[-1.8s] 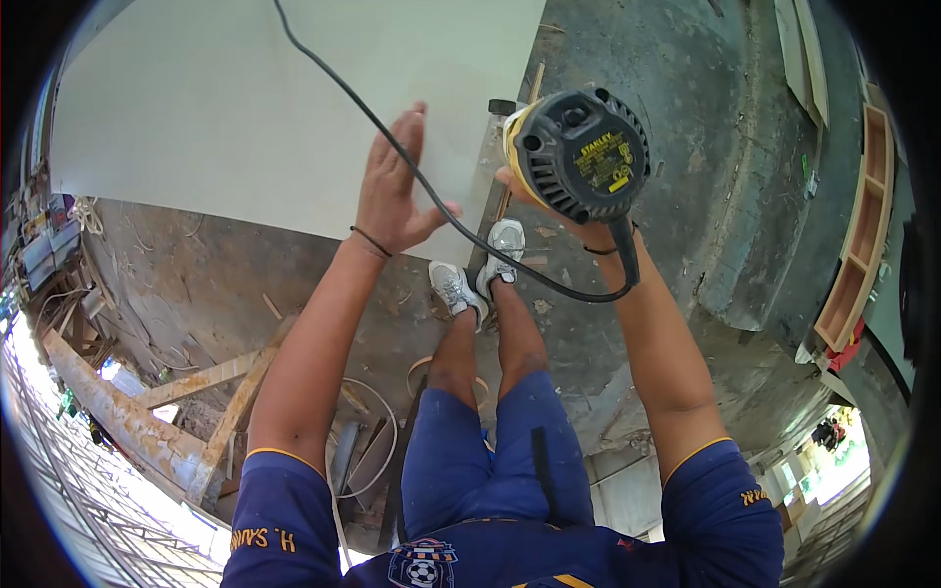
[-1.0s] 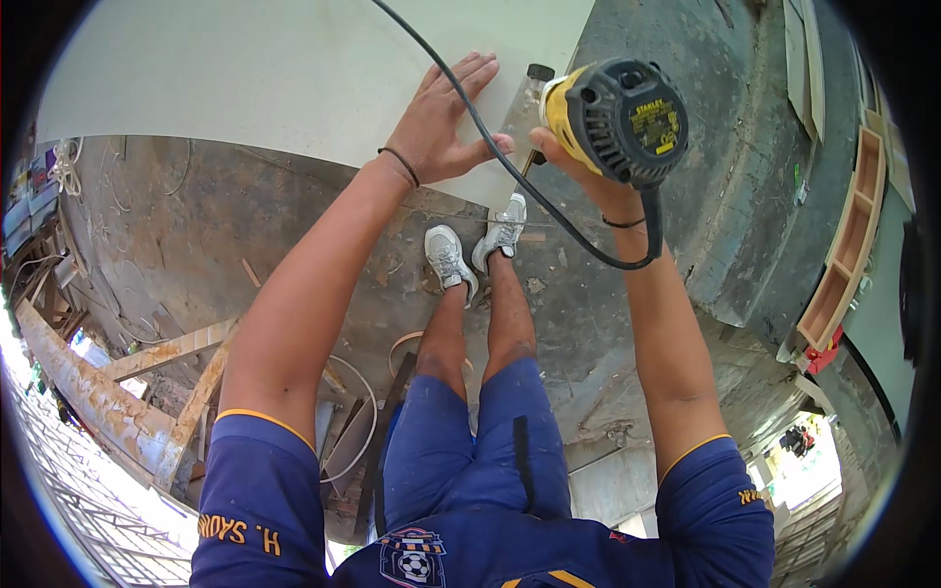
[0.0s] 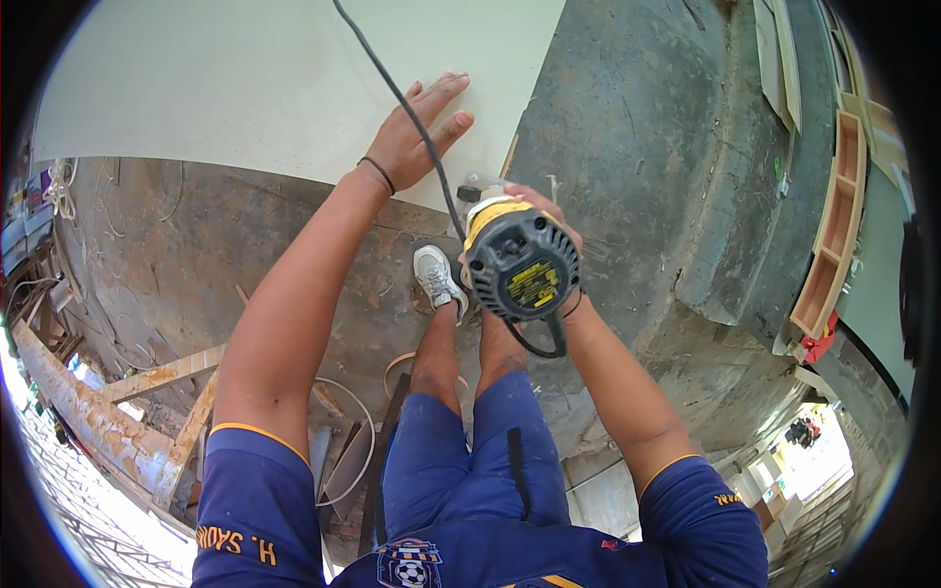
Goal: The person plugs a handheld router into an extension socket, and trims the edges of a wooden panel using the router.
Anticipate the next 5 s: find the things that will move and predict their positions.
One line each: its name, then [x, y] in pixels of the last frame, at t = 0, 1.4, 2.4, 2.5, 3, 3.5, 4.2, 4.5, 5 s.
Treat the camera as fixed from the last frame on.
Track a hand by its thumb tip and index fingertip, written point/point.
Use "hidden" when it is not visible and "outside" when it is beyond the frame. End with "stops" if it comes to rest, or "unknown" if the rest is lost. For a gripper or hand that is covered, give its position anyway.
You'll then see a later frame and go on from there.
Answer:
yellow and black handheld router: [513, 250] [512, 257] [545, 132] [548, 118] [571, 48] outside outside outside outside
left hand: [466, 117]/[467, 78] [438, 225]/[457, 184] [467, 150]/[481, 104] [471, 136]/[485, 90] [485, 86]/[495, 48] [505, 36]/[511, 9] outside outside outside
right hand: [489, 241]/[509, 201] [513, 240]/[528, 203] [537, 126]/[545, 94] [540, 111]/[547, 80] [534, 68]/[567, 20] [536, 11]/outside outside outside outside

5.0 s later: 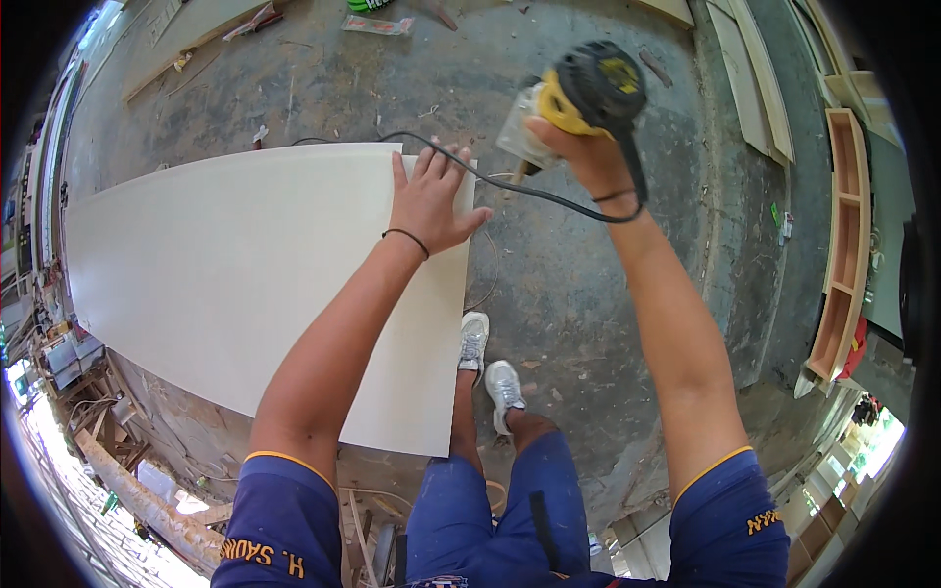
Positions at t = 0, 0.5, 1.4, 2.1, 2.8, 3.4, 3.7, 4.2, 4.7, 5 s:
yellow and black handheld router: [581, 98] [702, 252] [689, 319] [612, 321] [498, 383] [480, 387] [486, 355] [508, 255] [495, 136] [494, 79]
left hand: [478, 199]/[461, 147] [459, 174]/[453, 149] [462, 311]/[453, 266] [511, 340]/[518, 287] [423, 383]/[416, 340] [430, 361]/[433, 338] [440, 340]/[437, 308] [440, 273]/[439, 234] [441, 195]/[439, 159] [437, 152]/[427, 120]
right hand: [528, 135]/[544, 101] [674, 256]/[694, 236] [643, 328]/[694, 271] [558, 329]/[615, 267] [483, 377]/[497, 341] [467, 376]/[474, 344] [471, 344]/[479, 311] [481, 255]/[480, 226] [449, 191]/[460, 149] [459, 127]/[469, 88]

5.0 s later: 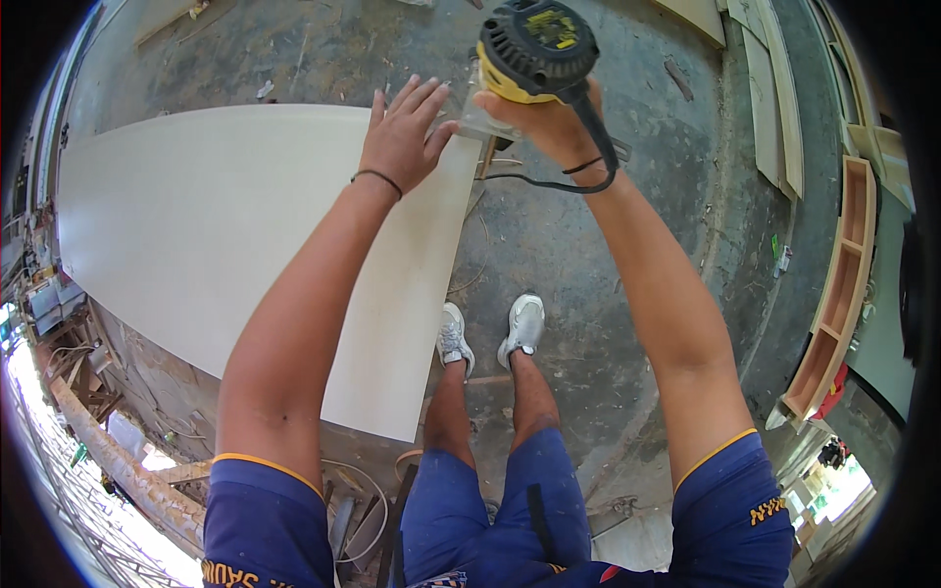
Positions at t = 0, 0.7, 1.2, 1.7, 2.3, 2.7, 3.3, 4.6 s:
yellow and black handheld router: [528, 62] [758, 269] [771, 229] [769, 225] [794, 209] [813, 131] hidden outside
large white laminated wooden panel: [257, 243] [219, 229] [212, 235] [216, 235] [207, 204] [210, 211] [322, 221] [322, 221]
left hand: [453, 128]/[448, 94] [480, 150]/[466, 163] [491, 169]/[477, 181] [502, 176]/[488, 183] [467, 116]/[455, 129] [470, 119]/[465, 100] [511, 75]/[485, 59] outside
right hand: [482, 105]/[500, 67] [727, 276]/[745, 226] [736, 246]/[755, 216] [726, 215]/[748, 189] [753, 202]/[774, 180] [798, 130]/[808, 115] unknown

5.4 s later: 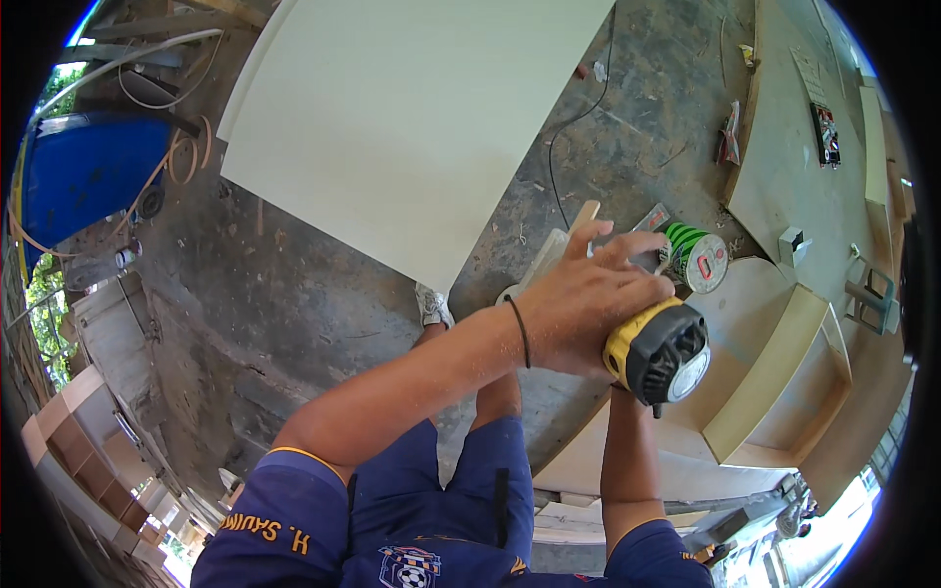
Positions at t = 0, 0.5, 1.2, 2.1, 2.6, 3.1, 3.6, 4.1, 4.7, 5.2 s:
yellow and black handheld router: [640, 338] [597, 324] [543, 241] [525, 238] [493, 287] [467, 328] [454, 380] [474, 374] [451, 310] [492, 248]
left hand: [630, 371]/[674, 303] [572, 351]/[618, 267] [459, 241]/[485, 189] [452, 235]/[470, 198] [435, 272]/[451, 237] [420, 305]/[437, 273] [442, 271]/[442, 234] [426, 291]/[435, 257] [413, 283]/[430, 259] [440, 239]/[459, 211]
right hand: [630, 296]/[613, 259] [550, 304]/[596, 245] [501, 263]/[532, 199] [477, 264]/[504, 204] [456, 300]/[485, 241] [447, 317]/[457, 293] [448, 373]/[457, 346] [468, 364]/[480, 336] [449, 300]/[458, 270] [483, 240]/[492, 208]

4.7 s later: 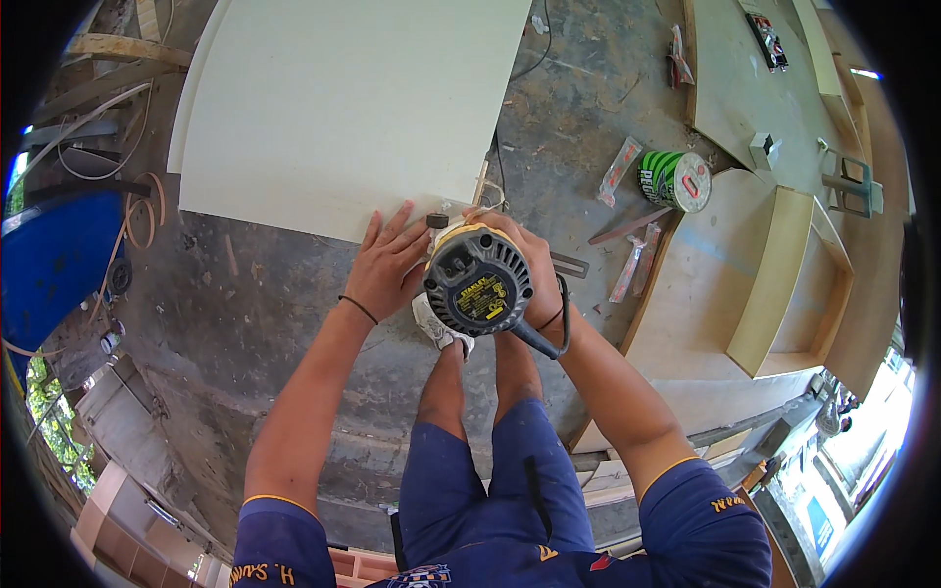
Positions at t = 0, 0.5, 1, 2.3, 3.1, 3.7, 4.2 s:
yellow and black handheld router: [475, 273] [502, 196] [517, 111] outside outside outside hidden
left hand: [418, 265]/[430, 234] [436, 209]/[450, 175] [448, 143]/[470, 111] outside outside outside unknown
right hand: [469, 263]/[472, 228] [490, 190]/[491, 154] [509, 114]/[504, 83] outside outside outside outside

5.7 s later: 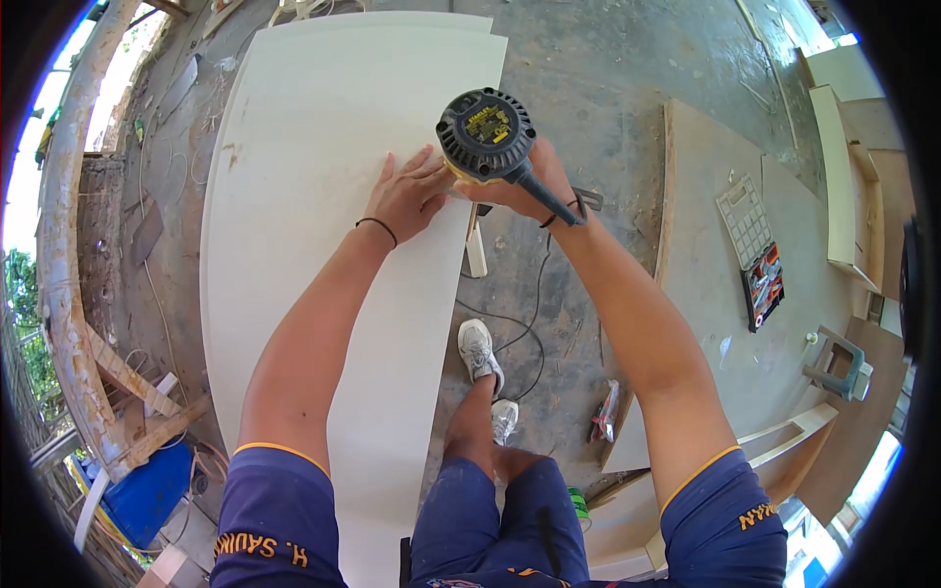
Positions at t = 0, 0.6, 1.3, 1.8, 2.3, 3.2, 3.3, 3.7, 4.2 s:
yellow and black handheld router: [484, 138] [510, 57] [512, 21] [514, 1] [600, 25] [671, 176] [679, 173] [667, 171] [706, 180]
left hand: [438, 198]/[459, 165] [459, 126]/[473, 99] [464, 89]/[475, 66] [469, 73]/[479, 50] [493, 154]/[480, 120] [480, 130]/[479, 97] [474, 192]/[470, 154] [454, 326]/[448, 287] [491, 95]/[480, 77]
right hand: [465, 190]/[472, 140] [487, 101]/[491, 68] [493, 57]/[496, 30] [495, 37]/[501, 10] [564, 47]/[564, 31] [630, 204]/[654, 144] [638, 202]/[659, 144] [622, 207]/[643, 140] [671, 215]/[692, 152]

